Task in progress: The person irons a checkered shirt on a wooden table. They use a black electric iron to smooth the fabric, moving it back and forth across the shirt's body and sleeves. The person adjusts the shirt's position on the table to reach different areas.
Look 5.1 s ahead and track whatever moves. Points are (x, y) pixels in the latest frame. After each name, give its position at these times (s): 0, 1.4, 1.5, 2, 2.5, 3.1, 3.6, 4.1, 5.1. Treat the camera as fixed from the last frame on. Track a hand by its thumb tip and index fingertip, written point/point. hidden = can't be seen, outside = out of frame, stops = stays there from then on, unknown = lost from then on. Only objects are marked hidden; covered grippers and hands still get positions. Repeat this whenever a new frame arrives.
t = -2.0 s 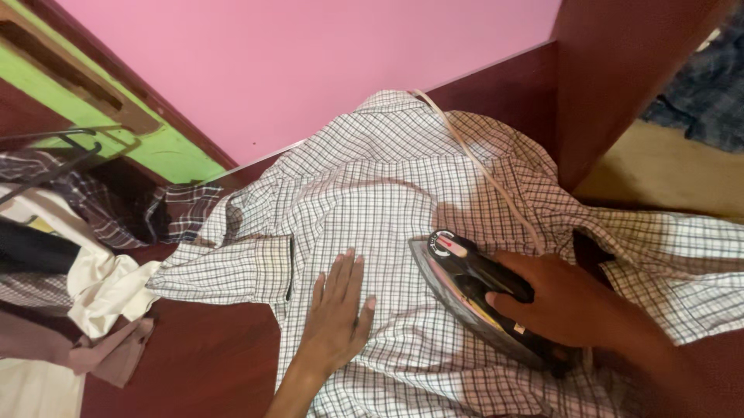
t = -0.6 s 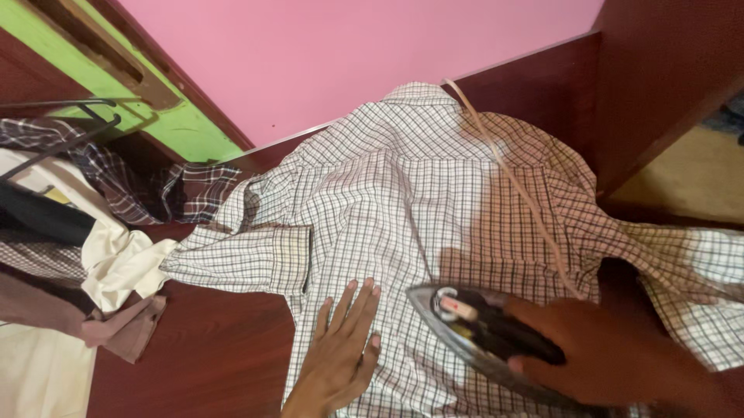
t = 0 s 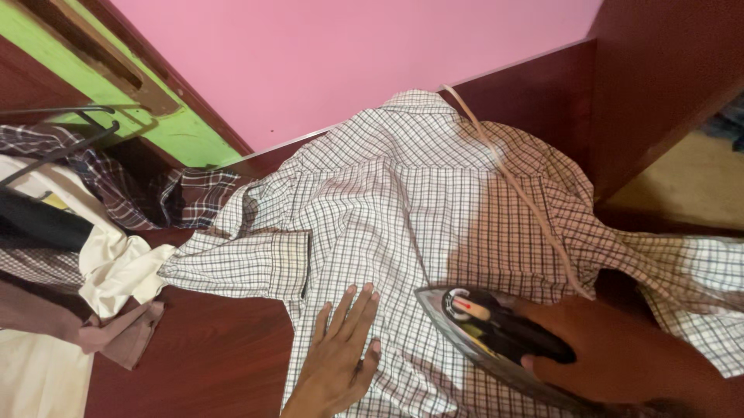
black electric iron: (506, 345) (524, 334) (525, 336) (576, 290) (554, 276) (433, 230) (426, 239) (418, 242) (419, 262)
white checkered shirt: (430, 260) (430, 260) (430, 260) (429, 262) (454, 316) (403, 317) stops
left hand: (375, 342)/(372, 296) (414, 273)/(418, 237) (434, 255)/(437, 216) (486, 301)/(475, 245) (423, 283)/(410, 253) (375, 257)/(349, 221) (374, 256)/(354, 230) stops
right hand: (524, 363)/(496, 334) (540, 351)/(515, 328) (541, 352)/(514, 322) (633, 312)/(602, 279) (577, 289)/(568, 273) (429, 219)/(428, 198) (428, 228)/(382, 196) (411, 225)/(384, 200) (401, 242)/(384, 225)

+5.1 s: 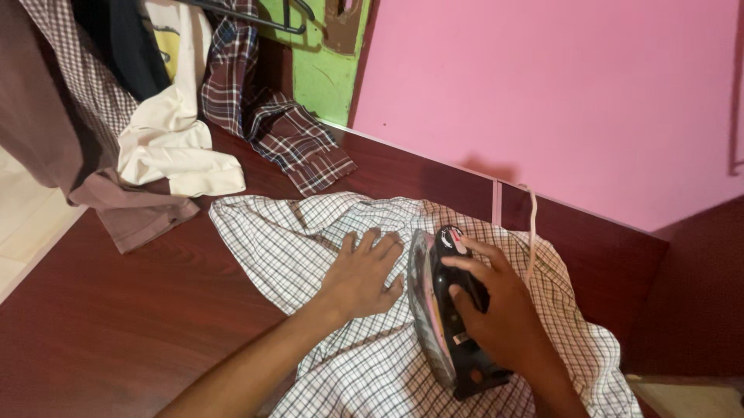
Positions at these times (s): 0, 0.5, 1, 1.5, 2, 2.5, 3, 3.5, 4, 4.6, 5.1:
black electric iron: (455, 313) (468, 311) (485, 305) (484, 295) (477, 289) (471, 294) (467, 310) (476, 293) (465, 311) (476, 305) (489, 305)
right hand: (452, 288)/(446, 264) (468, 286)/(461, 260) (480, 278)/(474, 249) (492, 270)/(485, 247) (488, 266)/(483, 240) (481, 270)/(477, 243) (464, 285)/(457, 260) (485, 269)/(483, 242) (470, 290)/(461, 266) (479, 280)/(471, 257) (500, 285)/(498, 267)

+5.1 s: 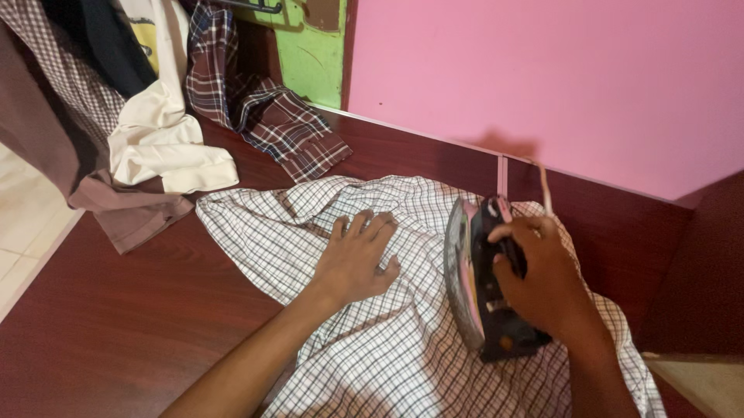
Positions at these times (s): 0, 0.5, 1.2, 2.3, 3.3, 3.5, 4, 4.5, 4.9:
black electric iron: (489, 281) (470, 284) (464, 292) (475, 266) (426, 327) (407, 350) (415, 348) (429, 324) (415, 331)
white checkered shirt: (418, 329) (418, 329) (418, 329) (412, 336) (400, 355) stops
left hand: (394, 264)/(389, 226) (394, 264)/(389, 226) (393, 267)/(388, 232) (343, 280)/(345, 246) (324, 277)/(338, 250) (321, 276)/(337, 249) (320, 278)/(338, 252) (324, 276)/(339, 250) (328, 280)/(339, 254)
right hand: (500, 260)/(498, 241) (469, 257)/(469, 242) (466, 269)/(458, 250) (479, 237)/(476, 214) (430, 309)/(420, 285) (407, 332)/(393, 308) (413, 326)/(401, 304) (435, 303)/(426, 280) (411, 306)/(404, 289)

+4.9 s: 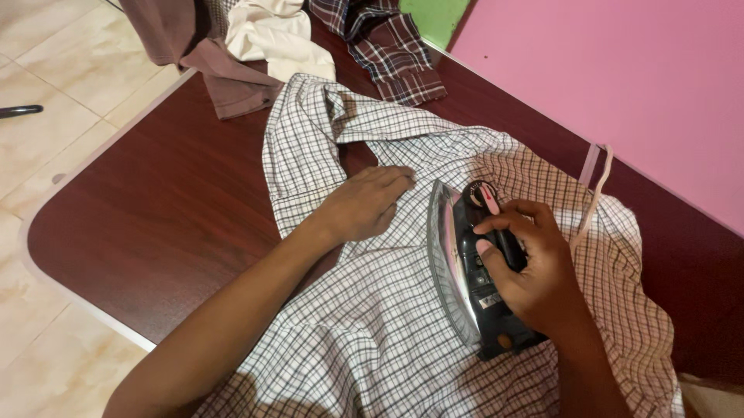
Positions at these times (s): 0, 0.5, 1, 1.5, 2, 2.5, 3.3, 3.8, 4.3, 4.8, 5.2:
black electric iron: (479, 271) (481, 285) (487, 278) (481, 277) (487, 285) (491, 284) (471, 331) (449, 325) (423, 348) (427, 365) (407, 358)
left hand: (390, 205)/(410, 184) (390, 207)/(409, 185) (391, 207)/(410, 187) (391, 205)/(409, 186) (397, 200)/(414, 184) (411, 370)/(423, 316) (351, 342)/(332, 277) (286, 401)/(272, 333) (272, 409)/(262, 345) outside/(256, 362) outside/(231, 392)
right hand: (482, 247)/(480, 229) (484, 262)/(495, 240) (508, 244)/(511, 225) (491, 251)/(489, 217) (496, 262)/(497, 233) (487, 263)/(498, 227) (464, 317)/(453, 280) (444, 304)/(440, 270) (418, 338)/(405, 313) (423, 355)/(402, 325) (399, 343)/(381, 318)

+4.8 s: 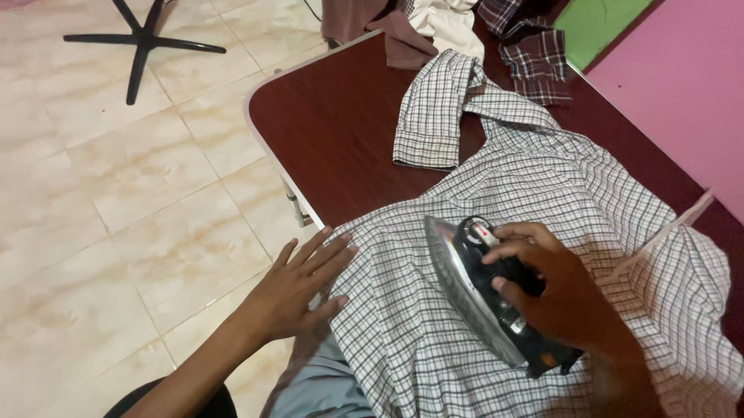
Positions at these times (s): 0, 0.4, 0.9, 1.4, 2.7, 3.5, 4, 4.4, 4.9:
black electric iron: (498, 295) (483, 283) (449, 310) (449, 301) (417, 303) (430, 308) (399, 317) (428, 322) (433, 316)
white checkered shirt: (532, 276) (532, 276) (532, 276) (532, 276) (532, 276) (532, 276) (500, 279) (508, 275) (500, 283)
left hand: (344, 304)/(352, 250) (330, 320)/(330, 261) (358, 299)/(357, 240) (356, 307)/(357, 248) (335, 288)/(349, 246) (326, 279)/(330, 263) (304, 272)/(297, 240) (315, 276)/(308, 283) (301, 283)/(304, 282)
right hand: (497, 286)/(486, 258) (480, 269)/(472, 245) (444, 309)/(436, 290) (449, 303)/(441, 278) (424, 311)/(411, 292) (431, 305)/(419, 283) (401, 336)/(385, 315) (429, 326)/(415, 305) (432, 317)/(422, 295)

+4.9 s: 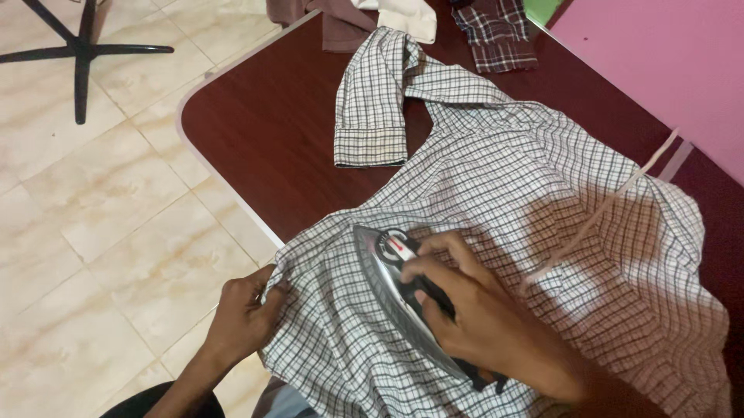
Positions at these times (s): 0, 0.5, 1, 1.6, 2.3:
black electric iron: (421, 302) (540, 254) (558, 236) (539, 218) (558, 225)
white checkered shirt: (488, 255) (506, 251) (499, 245) (533, 241) (537, 238)
left hand: (285, 282)/(289, 281) (482, 166)/(479, 149) (493, 175)/(508, 148) (487, 170)/(513, 135) (487, 162)/(505, 134)
right hand: (420, 302)/(407, 282) (545, 235)/(550, 206) (580, 219)/(588, 193) (553, 201)/(563, 156) (577, 199)/(581, 163)

